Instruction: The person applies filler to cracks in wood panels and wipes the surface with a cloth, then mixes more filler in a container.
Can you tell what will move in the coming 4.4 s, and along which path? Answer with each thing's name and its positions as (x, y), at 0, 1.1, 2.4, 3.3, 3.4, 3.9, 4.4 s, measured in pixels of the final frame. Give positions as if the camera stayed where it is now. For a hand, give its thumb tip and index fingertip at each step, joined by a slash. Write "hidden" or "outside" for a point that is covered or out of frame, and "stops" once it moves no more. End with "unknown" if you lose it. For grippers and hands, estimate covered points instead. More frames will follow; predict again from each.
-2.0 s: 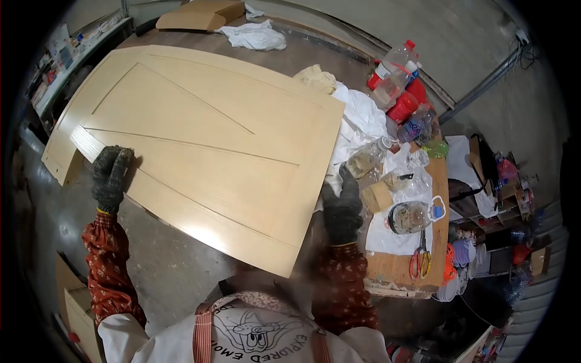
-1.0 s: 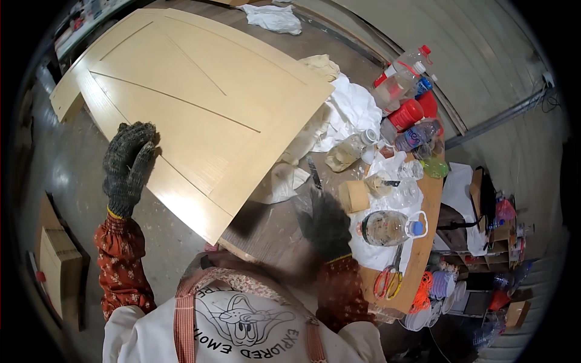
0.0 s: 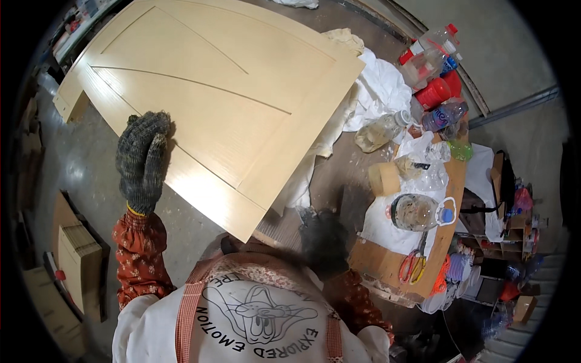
grooved light wood panel: (209, 91) (183, 103) (160, 117) (153, 120) (149, 122) (147, 130) (149, 125)
flat metal scraper blade: (304, 214) (305, 200) (204, 223) (213, 215) (216, 216) (215, 209) (224, 210)
left hand: (158, 138)/(162, 123) (196, 178)/(192, 159) (171, 191)/(165, 177) (169, 185)/(162, 174) (167, 186)/(162, 174) (170, 187)/(165, 175) (173, 190)/(169, 178)
right hand: (302, 229)/(309, 214) (321, 219)/(309, 197) (240, 229)/(205, 209) (256, 202)/(219, 202) (261, 201)/(225, 200) (251, 211)/(217, 200) (261, 209)/(226, 202)

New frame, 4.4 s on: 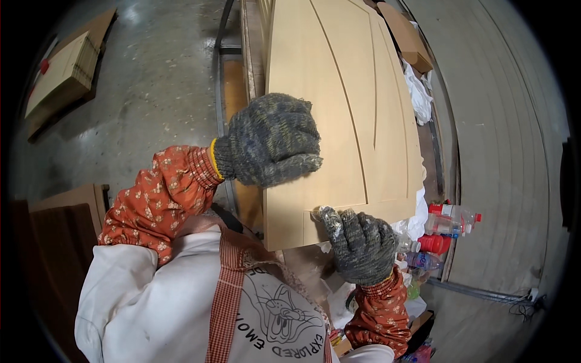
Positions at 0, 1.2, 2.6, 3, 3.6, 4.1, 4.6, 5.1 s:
grooved light wood panel: (350, 113) (368, 145) (351, 128) (352, 133) (347, 134) stops
flat metal scraper blade: (318, 214) hidden (338, 268) stops
small white glue bottle: hidden hidden (449, 253) (352, 255) (331, 251) (335, 254) stops
left hand: (304, 165)/(311, 154) (291, 153)/(304, 151) (293, 173)/(309, 163) (299, 182)/(316, 173) (298, 180)/(322, 173) (300, 179)/(319, 166) (303, 184)/(319, 174) (302, 186)/(320, 174)
right hand: (338, 235)/(325, 211) (354, 256)/(363, 252) (442, 250)/(450, 247) (341, 264)/(350, 238) (321, 264)/(334, 235) (323, 267)/(335, 245) stops

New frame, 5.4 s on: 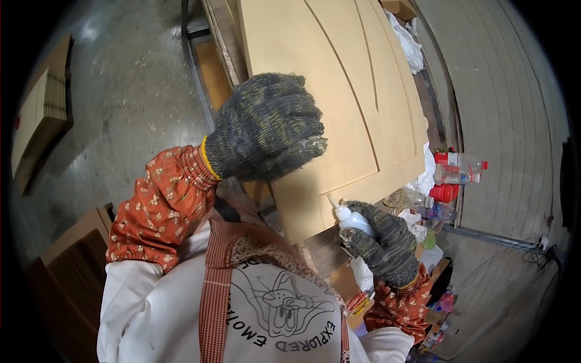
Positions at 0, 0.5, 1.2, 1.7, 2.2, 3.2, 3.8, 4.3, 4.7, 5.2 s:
grooved light wood panel: (340, 88) (370, 89) (367, 88) (358, 96) (370, 115) (354, 86) (354, 85) (351, 83) (348, 79) (343, 81)
narrow dark filler blade: (405, 232) (405, 232) hidden hidden hidden (331, 179) (309, 176) (304, 183) (305, 184) (314, 183)
left hand: (303, 148)/(319, 130) (308, 148)/(331, 141) (291, 132)/(313, 128) (282, 119)/(307, 118) (299, 145)/(338, 147) (301, 136)/(309, 120) (300, 136)/(314, 120) (297, 138)/(312, 120) (293, 137)/(308, 118) (286, 135)/(306, 114)
right hand: (345, 235)/(348, 208) (337, 229)/(347, 199) (411, 205)/(413, 209) (409, 203)/(416, 206) (350, 219)/(352, 212) (361, 191)/(356, 174) (350, 187)/(335, 170) (345, 186)/(321, 170) (341, 187)/(325, 175) (347, 195)/(330, 168)

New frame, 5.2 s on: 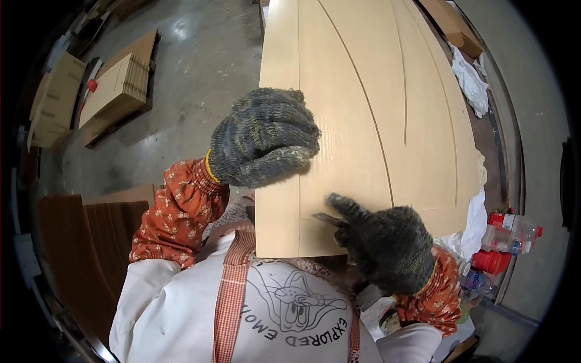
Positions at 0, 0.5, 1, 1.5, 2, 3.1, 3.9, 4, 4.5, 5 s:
grooved light wood panel: (365, 111) (371, 115) (373, 115) (374, 115) (374, 113) (384, 91) (372, 86) stops
narrow dark filler blade: (329, 220) (317, 226) (331, 226) (319, 227) (332, 225) (346, 187) (328, 195) (325, 198) (330, 189) (331, 198)
left hand: (297, 163)/(315, 144) (305, 166)/(319, 155) (305, 167)/(322, 152) (306, 166)/(321, 154) (307, 168)/(319, 155) (299, 147)/(294, 124) (279, 165)/(291, 143) (278, 165)/(290, 142) (274, 164)/(281, 142) (278, 171)/(293, 147)
right hand: (350, 242)/(335, 208) (329, 251)/(335, 227) (332, 252)/(339, 231) (335, 250)/(341, 231) (349, 246)/(348, 222) (370, 203)/(356, 182) (357, 202)/(339, 191) (356, 207)/(336, 192) (358, 201)/(338, 192) (360, 209)/(337, 197)

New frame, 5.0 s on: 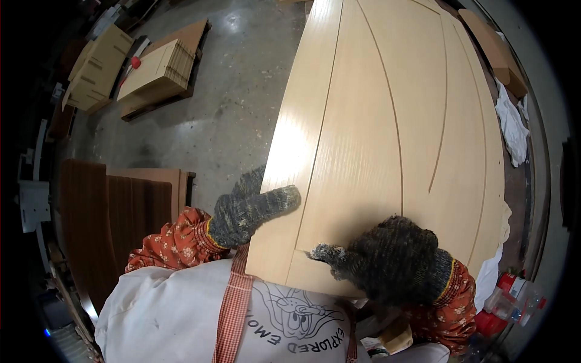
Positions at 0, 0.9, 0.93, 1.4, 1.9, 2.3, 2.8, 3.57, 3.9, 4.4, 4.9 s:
grooved light wood panel: (395, 138) (402, 142) (400, 141) (400, 141) (398, 139) (399, 137) (396, 137) (399, 130) (387, 68) (408, 79) (423, 106)
narrow dark filler blade: (316, 256) (323, 261) (323, 261) (330, 263) (314, 256) (314, 255) (311, 256) (320, 255) (322, 243) (325, 239) (329, 235)
left hand: (277, 213)/(293, 195) (279, 214)/(297, 199) (279, 215)/(298, 201) (281, 215)/(300, 202) (277, 213)/(293, 198) (282, 213)/(297, 197) (276, 214)/(293, 198) (290, 213)/(300, 188) (295, 215)/(306, 179) (304, 184)/(309, 164) (285, 183)/(291, 169)
right hand: (340, 274)/(323, 256) (343, 280)/(326, 259) (343, 281)/(326, 260) (347, 282)/(333, 258) (340, 283)/(327, 257) (339, 278)/(324, 249) (344, 282)/(324, 250) (349, 279)/(327, 258) (346, 265)/(318, 244) (349, 266)/(327, 237) (336, 247)/(321, 232)

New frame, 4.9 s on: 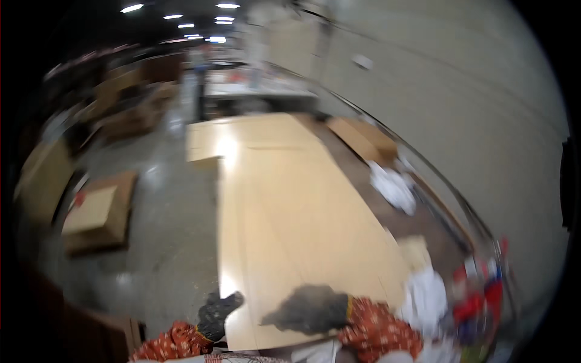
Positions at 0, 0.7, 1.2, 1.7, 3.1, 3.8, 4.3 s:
grooved light wood panel: (295, 227) (280, 223) (294, 229) (296, 236) (296, 219) (291, 212) (281, 209)
narrow dark filler blade: (270, 320) outside stops
off-white wiping cloth: hidden (316, 345) (322, 343) (302, 351) (273, 320) (291, 338) (182, 199)
left hand: (230, 307)/(230, 297) (223, 295)/(231, 283) (228, 308)/(227, 307) (239, 311)/(261, 291) (240, 312)/(266, 286) (245, 338)/(281, 300) (209, 225)/(244, 221)
right hand: (277, 323)/(264, 320) (350, 359)/(375, 350) (328, 337)/(342, 333) (316, 338)/(330, 331) (271, 332)/(285, 316) (296, 354)/(313, 338) (160, 321)/(200, 306)

